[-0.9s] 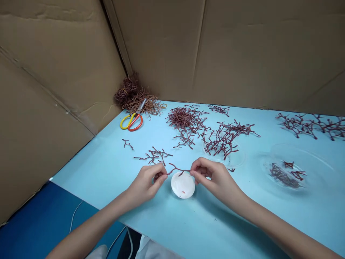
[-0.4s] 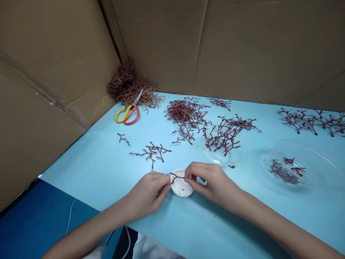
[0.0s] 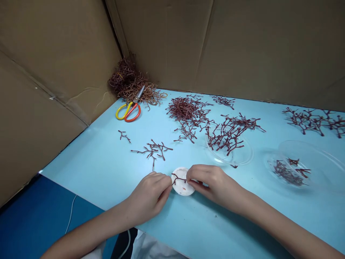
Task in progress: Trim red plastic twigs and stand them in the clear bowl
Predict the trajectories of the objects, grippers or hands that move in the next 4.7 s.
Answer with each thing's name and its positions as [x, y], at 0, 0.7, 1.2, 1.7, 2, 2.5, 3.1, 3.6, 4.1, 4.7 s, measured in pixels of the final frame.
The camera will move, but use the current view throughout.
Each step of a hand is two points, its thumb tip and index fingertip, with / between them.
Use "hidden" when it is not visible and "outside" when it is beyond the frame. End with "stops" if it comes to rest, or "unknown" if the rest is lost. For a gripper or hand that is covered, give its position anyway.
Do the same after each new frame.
red plastic twig: [180, 179] [182, 178] [184, 181] [182, 181] [182, 183] [183, 182] [186, 177] [193, 174] stops
left hand: [170, 184]/[168, 194] [169, 183]/[168, 192] [172, 184]/[176, 184] [170, 185]/[174, 190] [171, 189]/[176, 192] [171, 190]/[177, 192] [170, 182]/[172, 185] [172, 176]/[178, 180] [179, 175]/[181, 182] [182, 180]/[178, 185]
right hand: [188, 178]/[189, 187] [196, 177]/[194, 184] [202, 181]/[195, 182] [192, 177]/[188, 181] [191, 179]/[186, 182] [195, 178]/[189, 181] [204, 174]/[197, 178] [215, 172]/[204, 175] [216, 180]/[203, 179] [213, 177]/[202, 177]

